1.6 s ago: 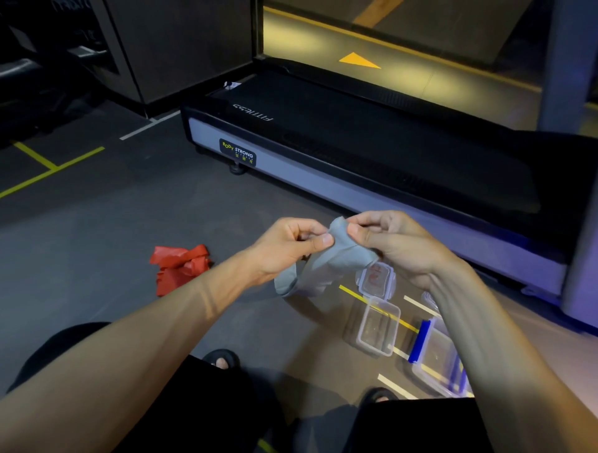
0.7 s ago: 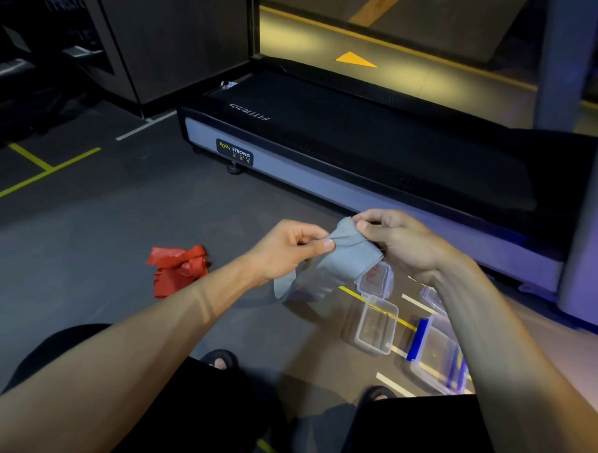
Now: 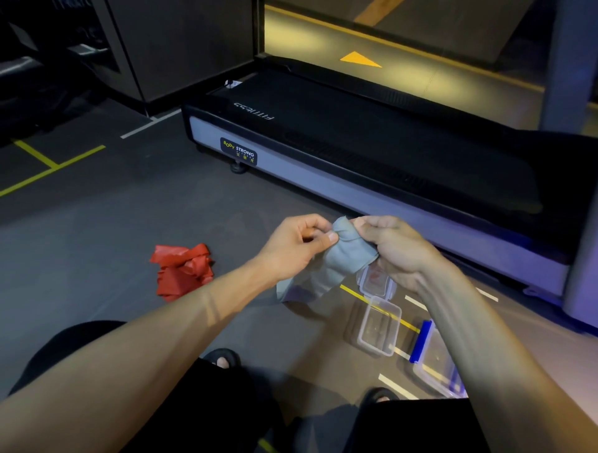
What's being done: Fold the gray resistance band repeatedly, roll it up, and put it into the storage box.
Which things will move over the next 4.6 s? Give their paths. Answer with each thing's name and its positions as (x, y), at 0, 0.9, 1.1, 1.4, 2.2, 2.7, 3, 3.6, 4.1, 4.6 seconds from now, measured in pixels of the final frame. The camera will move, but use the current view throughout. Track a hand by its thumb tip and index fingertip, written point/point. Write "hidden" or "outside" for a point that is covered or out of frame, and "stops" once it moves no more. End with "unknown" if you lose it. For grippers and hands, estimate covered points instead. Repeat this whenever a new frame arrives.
left hand: (334, 235)/(332, 239) (340, 226)/(342, 235) (347, 226)/(350, 235) (345, 232)/(341, 246) (342, 234)/(337, 250) (344, 234)/(343, 242) (341, 230)/(338, 239) (352, 233)/(349, 247) (346, 232)/(348, 247) (349, 230)/(345, 240)
right hand: (354, 223)/(339, 231) (353, 204)/(347, 224) (356, 204)/(351, 221) (357, 200)/(354, 217) (360, 208)/(353, 226) (358, 216)/(347, 230) (346, 224)/(346, 224) (361, 209)/(360, 214) (363, 207)/(356, 221) (358, 210)/(352, 230)

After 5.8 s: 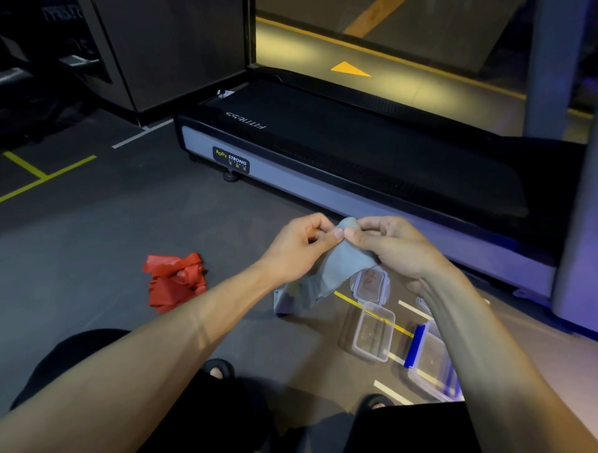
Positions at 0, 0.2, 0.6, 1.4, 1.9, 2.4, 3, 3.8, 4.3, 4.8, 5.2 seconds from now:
gray resistance band: (335, 266) (335, 269) (336, 266) (332, 270) (335, 265) (333, 264) (329, 267) (325, 267) (323, 269) (318, 271) (331, 271)
left hand: (341, 231)/(333, 242) (344, 236)/(335, 249) (341, 241)/(328, 256) (348, 239)/(335, 253) (337, 237)/(332, 248) (338, 234)/(325, 239) (335, 237)/(330, 243) (337, 224)/(325, 232) (330, 227)/(328, 229) (332, 221)/(319, 226) (333, 233)/(332, 233)
right hand: (345, 232)/(339, 234) (347, 231)/(343, 232) (354, 229)/(350, 227) (341, 234)/(340, 232) (355, 223)/(349, 225) (357, 223)/(344, 240) (344, 229)/(334, 235) (335, 231)/(328, 228) (344, 222)/(337, 215) (338, 221)/(332, 225) (339, 224)/(336, 216)

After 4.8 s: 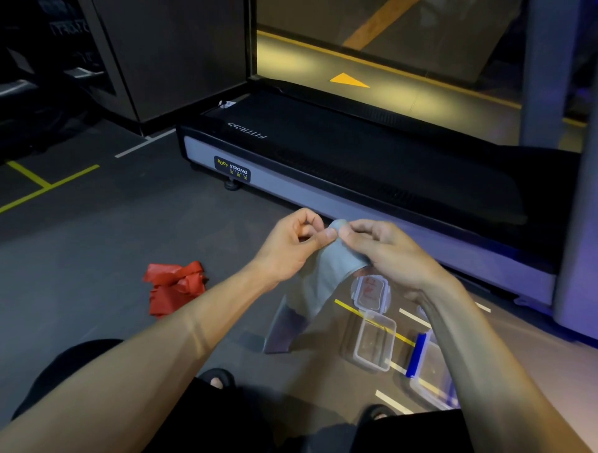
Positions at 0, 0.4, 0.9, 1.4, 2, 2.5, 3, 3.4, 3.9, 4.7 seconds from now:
gray resistance band: (320, 279) (332, 280) (325, 282) (329, 278) (330, 281) (330, 284) (333, 285) (335, 285) (336, 284) (332, 278)
left hand: (332, 230)/(320, 236) (334, 242)/(333, 242) (330, 245)/(331, 249) (332, 241)/(332, 244) (334, 246)/(335, 247) (334, 243)/(330, 244) (337, 240)/(328, 239) (337, 251)/(334, 255) (343, 245)/(342, 243) (339, 239)/(340, 238)
right hand: (339, 230)/(333, 234) (339, 234)/(337, 226) (341, 237)/(346, 225) (349, 230)/(339, 236) (344, 231)/(347, 231) (345, 226)/(346, 252) (336, 237)/(340, 236) (343, 233)/(348, 227) (347, 231)/(346, 233) (342, 231)/(344, 228)

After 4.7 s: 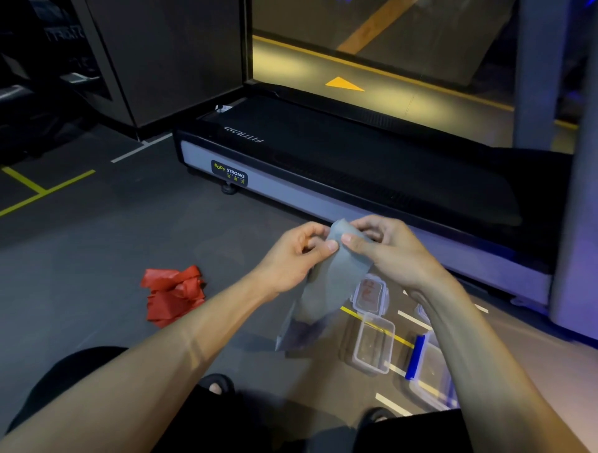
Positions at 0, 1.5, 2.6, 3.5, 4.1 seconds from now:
left hand: (337, 242)/(338, 241) (331, 241)/(340, 233) (335, 243)/(341, 263) (340, 247)/(342, 262) (338, 249)/(342, 248)
right hand: (341, 234)/(342, 231) (353, 214)/(345, 233) (350, 223)/(354, 234) (348, 223)/(351, 244) (351, 225)/(346, 249)

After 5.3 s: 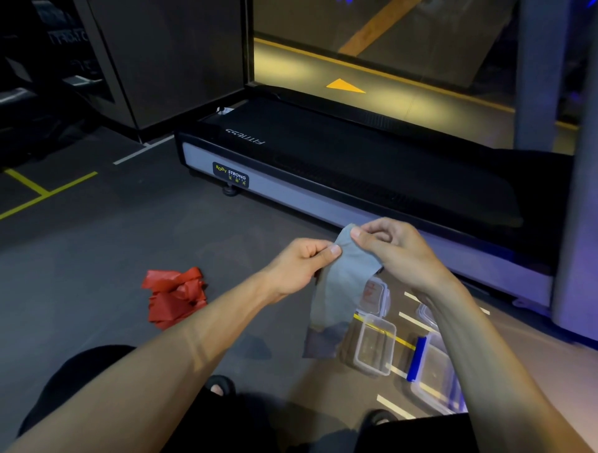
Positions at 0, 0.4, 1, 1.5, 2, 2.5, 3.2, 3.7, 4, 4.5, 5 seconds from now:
left hand: (339, 248)/(346, 265) (340, 243)/(344, 249) (338, 247)/(342, 249) (345, 246)/(347, 255) (343, 244)/(345, 256) (346, 255)/(346, 265) (348, 250)/(351, 268) (350, 241)/(336, 271) (347, 249)/(344, 267) (345, 235)/(347, 265) (338, 235)/(351, 256)
right hand: (350, 229)/(353, 233) (357, 221)/(359, 250) (348, 225)/(347, 240) (358, 221)/(351, 256) (346, 227)/(342, 252) (352, 228)/(356, 245) (361, 227)/(359, 260) (346, 241)/(343, 242) (360, 227)/(358, 228) (367, 221)/(359, 226) (342, 234)/(350, 224)

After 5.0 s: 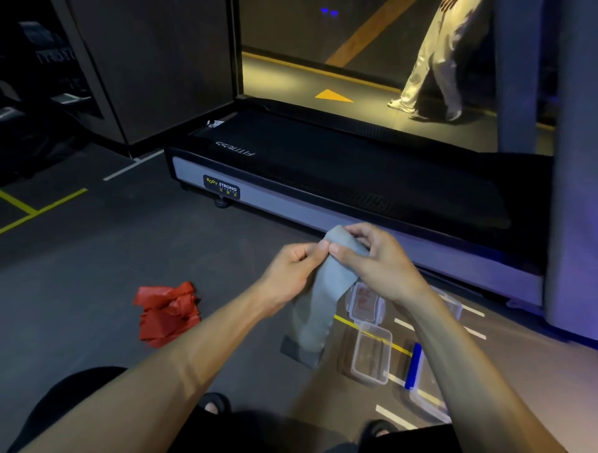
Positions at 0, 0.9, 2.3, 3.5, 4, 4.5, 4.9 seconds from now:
gray resistance band: (322, 289) (321, 286) (326, 286) (329, 282) (329, 282) (330, 282) (343, 266)
left hand: (325, 244)/(338, 266) (330, 240)/(320, 269) (325, 253)/(321, 276) (329, 252)/(324, 279) (328, 253)/(321, 272) (328, 256)/(318, 277) (327, 265)/(332, 275)
right hand: (328, 244)/(336, 234) (327, 244)/(332, 238) (342, 228)/(334, 255) (350, 226)/(338, 248) (339, 235)/(335, 250) (333, 246)/(336, 254) (356, 231)/(359, 245)

